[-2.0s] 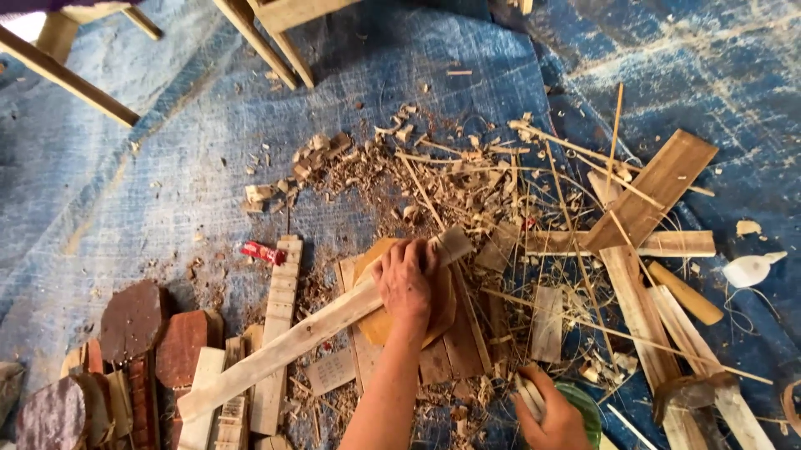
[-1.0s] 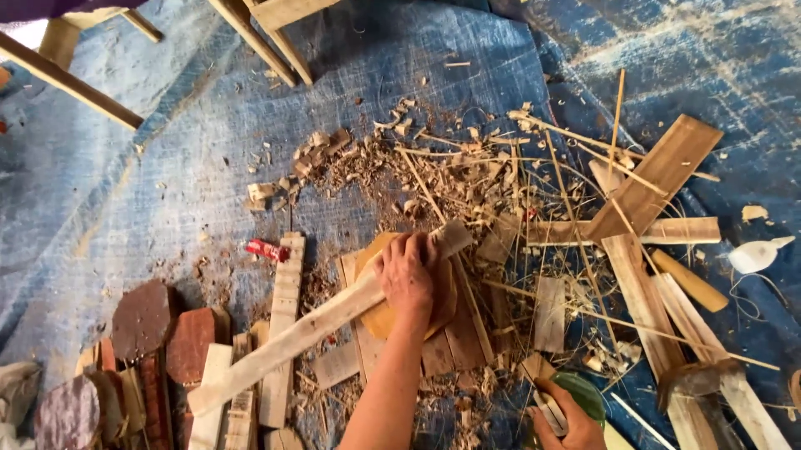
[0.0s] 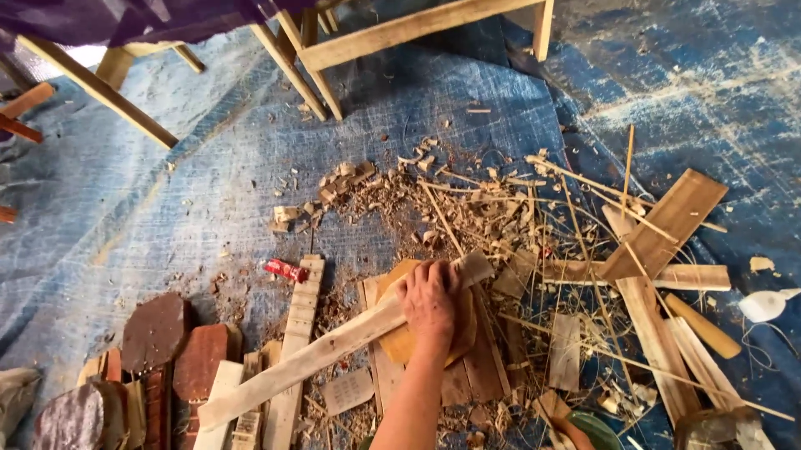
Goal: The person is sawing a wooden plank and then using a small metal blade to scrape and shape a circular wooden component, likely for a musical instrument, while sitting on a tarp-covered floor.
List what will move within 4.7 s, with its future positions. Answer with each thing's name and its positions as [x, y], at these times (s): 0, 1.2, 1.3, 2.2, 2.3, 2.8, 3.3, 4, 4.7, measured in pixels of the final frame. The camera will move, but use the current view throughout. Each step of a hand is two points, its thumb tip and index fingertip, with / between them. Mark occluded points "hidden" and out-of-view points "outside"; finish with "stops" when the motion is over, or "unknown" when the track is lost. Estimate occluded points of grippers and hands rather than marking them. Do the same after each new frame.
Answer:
hand saw with pale handle: [551, 431] [523, 388] [523, 389] [521, 387] [520, 387] [522, 386] [522, 386] [547, 403] [573, 448]
right hand: [531, 419]/[537, 390] [514, 402]/[520, 370] [515, 402]/[519, 372] [513, 400]/[517, 370] [513, 400]/[518, 370] [513, 399]/[517, 368] [513, 398]/[517, 368] [535, 423]/[546, 385] outside/[569, 430]

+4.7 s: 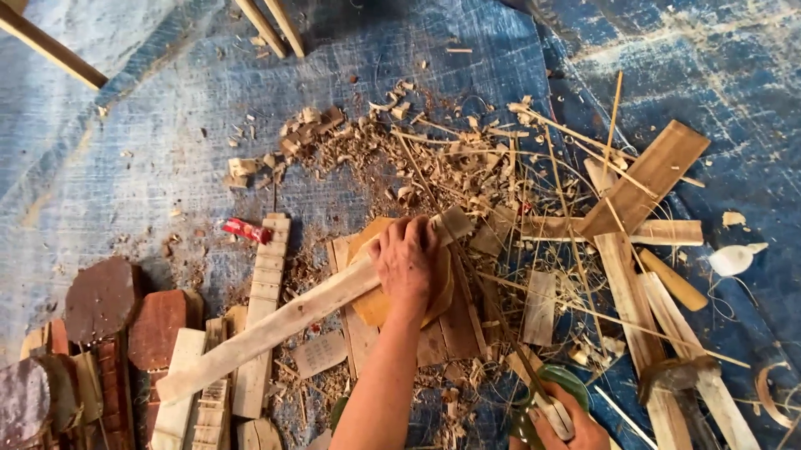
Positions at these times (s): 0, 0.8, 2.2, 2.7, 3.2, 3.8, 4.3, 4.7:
hand saw with pale handle: [546, 402] [519, 357] [537, 398] [535, 399] [526, 389] [527, 396] [504, 353] [520, 373]
right hand: [532, 419]/[543, 386] [512, 379]/[520, 349] [521, 412]/[530, 379] [520, 410]/[531, 378] [516, 404]/[528, 366] [516, 406]/[523, 370] [497, 367]/[502, 338] [509, 388]/[517, 352]

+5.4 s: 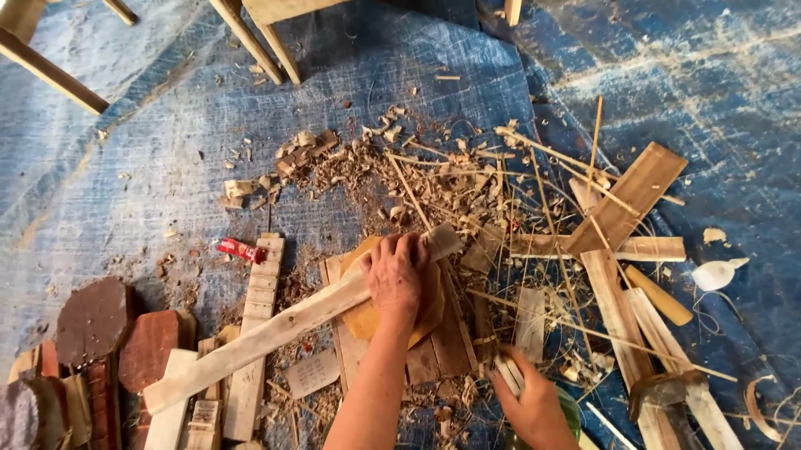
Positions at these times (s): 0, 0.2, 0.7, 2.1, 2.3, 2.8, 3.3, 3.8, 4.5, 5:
hand saw with pale handle: [503, 364] [520, 398] [508, 369] [526, 411] [503, 367] [520, 409] [528, 418] [506, 382] [515, 398] [488, 345]
right hand: [497, 381]/[503, 353] [511, 416]/[519, 380] [498, 387]/[508, 352] [516, 427]/[522, 396] [495, 385]/[504, 357] [511, 421]/[518, 388] [514, 434]/[523, 404] [496, 400]/[505, 371] [504, 415]/[514, 378] [481, 363]/[489, 336]

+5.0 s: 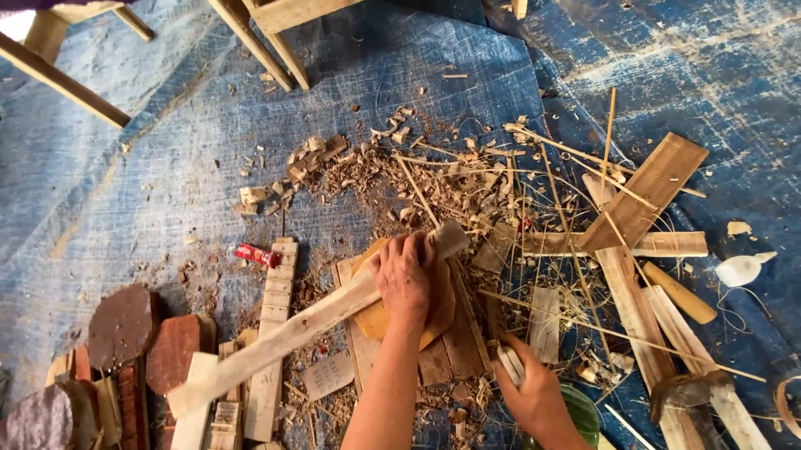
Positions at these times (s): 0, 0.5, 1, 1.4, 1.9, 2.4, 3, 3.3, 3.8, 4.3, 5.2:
long pale wooden plank: [319, 319] [317, 317] [318, 318] [315, 316] [316, 315] [317, 312] [315, 314] [313, 318] [312, 326] [311, 335] [317, 315]
hand saw with pale handle: [504, 354] [512, 368] [546, 425] [509, 358] [512, 365] [550, 435] [520, 379] [529, 397] [532, 417] [524, 415] [526, 410]
left hand: [432, 239]/[422, 236] [431, 238]/[420, 235] [431, 237]/[421, 233] [429, 237]/[419, 232] [429, 237]/[419, 234] [429, 233]/[419, 229] [427, 234]/[417, 230] [428, 256]/[410, 234] [419, 263]/[413, 250] [371, 342]/[353, 335] [424, 252]/[414, 244]
right hand: [498, 372]/[506, 344] [505, 384]/[513, 357] [531, 439]/[540, 402] [501, 376]/[508, 345] [505, 382]/[512, 354] [536, 441]/[542, 408] [514, 396]/[518, 360] [519, 415]/[525, 375] [520, 437]/[526, 402] [515, 434]/[519, 396] [514, 428]/[522, 390]

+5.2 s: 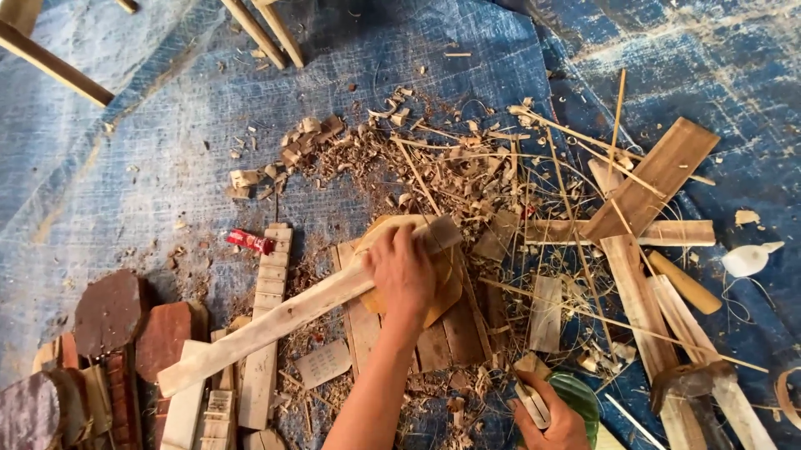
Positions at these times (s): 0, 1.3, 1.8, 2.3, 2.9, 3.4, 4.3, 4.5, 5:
hand saw with pale handle: [526, 392] [547, 402] [550, 405] [548, 407] [541, 401] [541, 410] [507, 354] [540, 403] [531, 386]
right hand: [514, 411]/[522, 373] [531, 415]/[544, 378] [535, 417]/[543, 384] [531, 417]/[537, 387] [527, 417]/[535, 384] [524, 420]/[535, 389] [502, 371]/[507, 339] [522, 414]/[530, 384] [520, 404]/[526, 365]

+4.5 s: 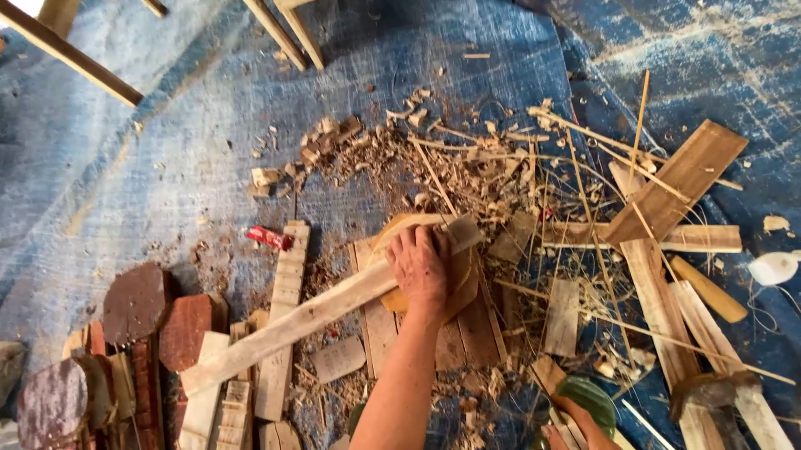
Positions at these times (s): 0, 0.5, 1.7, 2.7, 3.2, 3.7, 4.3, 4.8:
hand saw with pale handle: [558, 415] [549, 397] [554, 410] [526, 368] [513, 354] [515, 352] [511, 337] [539, 395]
right hand: [540, 425]/[549, 394] [537, 414]/[544, 375] [539, 422]/[545, 391] [518, 387]/[522, 353] [509, 373]/[515, 341] [510, 374]/[517, 344] [507, 361]/[517, 332] [526, 415]/[538, 375]

